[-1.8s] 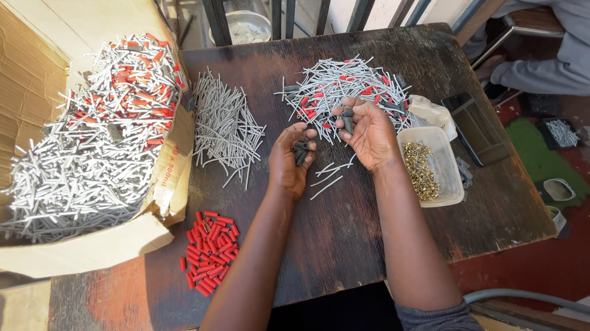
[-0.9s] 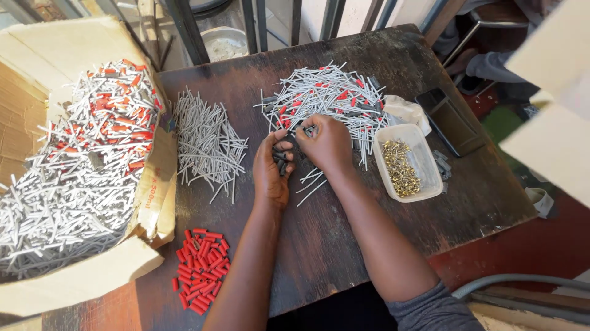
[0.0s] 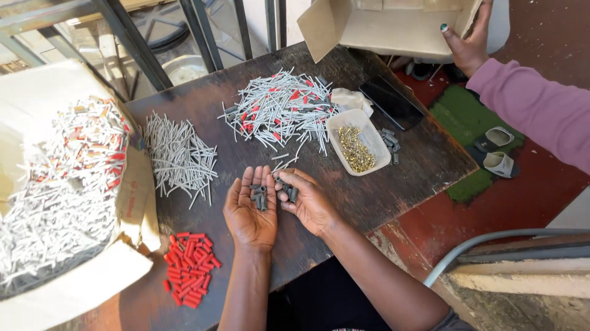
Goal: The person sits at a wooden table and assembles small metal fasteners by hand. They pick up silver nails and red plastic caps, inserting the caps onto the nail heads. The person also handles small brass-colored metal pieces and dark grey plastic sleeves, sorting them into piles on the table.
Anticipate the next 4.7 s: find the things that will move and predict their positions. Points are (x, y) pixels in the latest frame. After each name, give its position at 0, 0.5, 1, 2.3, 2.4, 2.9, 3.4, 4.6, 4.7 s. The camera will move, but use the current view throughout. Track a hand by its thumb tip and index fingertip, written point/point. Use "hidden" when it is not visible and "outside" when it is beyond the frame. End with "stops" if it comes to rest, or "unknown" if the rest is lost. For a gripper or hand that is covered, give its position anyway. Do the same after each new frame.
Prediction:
bunch of dark grey plastic sleeves: (273, 194) (288, 202) (351, 162) (305, 123) (284, 177) (236, 227) (200, 245) (217, 246) (215, 249)
pile of red plastic caps: (189, 268) (189, 268) (189, 268) (189, 268) (189, 268) (192, 263) (203, 256) stops
left hand: (240, 180)/(252, 170) (254, 190)/(274, 178) (307, 216)/(308, 194) (271, 239)/(270, 231) (274, 246)/(272, 239) (217, 278)/(180, 269) (239, 262)/(165, 234) (234, 261)/(185, 230) (233, 261)/(188, 231)
right hand: (281, 176)/(276, 175) (294, 180)/(281, 182) (352, 143)/(350, 141) (288, 111)/(287, 112) (266, 178)/(264, 176) (222, 225)/(217, 227) (186, 230)/(180, 242) (210, 240)/(201, 243) (202, 247)/(197, 245)

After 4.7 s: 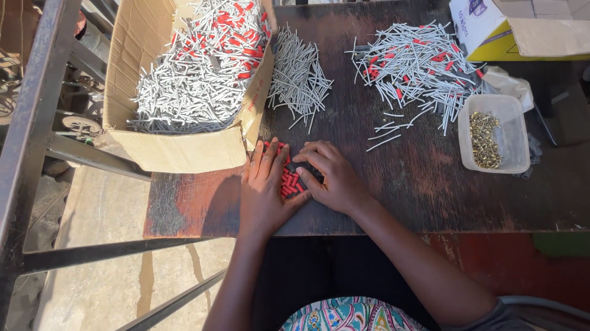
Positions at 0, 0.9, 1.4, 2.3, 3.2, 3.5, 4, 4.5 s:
bunch of dark grey plastic sleeves: (309, 173) (316, 180) (323, 177) (338, 167) (336, 176) stops
left hand: (315, 192)/(289, 147) (316, 188)/(289, 148) (308, 179)/(289, 148) (313, 197)/(272, 145) (315, 197)/(287, 151) stops
right hand: (299, 166)/(295, 162) (312, 189)/(300, 169) (313, 180)/(311, 171) (323, 166)/(320, 154) (489, 39)/(541, 4) (483, 38)/(518, 12) (296, 133)/(274, 73) (318, 118)/(272, 66)

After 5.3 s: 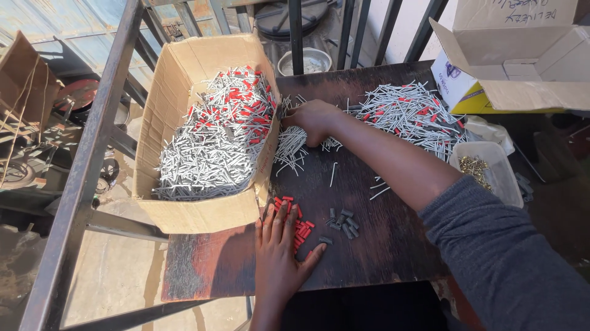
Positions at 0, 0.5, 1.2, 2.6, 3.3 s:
bunch of silver nails: (299, 137) (314, 124) (428, 27) (496, 64) (496, 64)
left hand: (324, 245)/(296, 205) (322, 245)/(295, 204) (320, 245)/(295, 205) (326, 111)/(322, 96) (320, 100)/(293, 96)
right hand: (310, 141)/(279, 127) (326, 128)/(299, 105) (426, 48)/(427, 8) (511, 93)/(503, 71) (495, 205)/(489, 188)

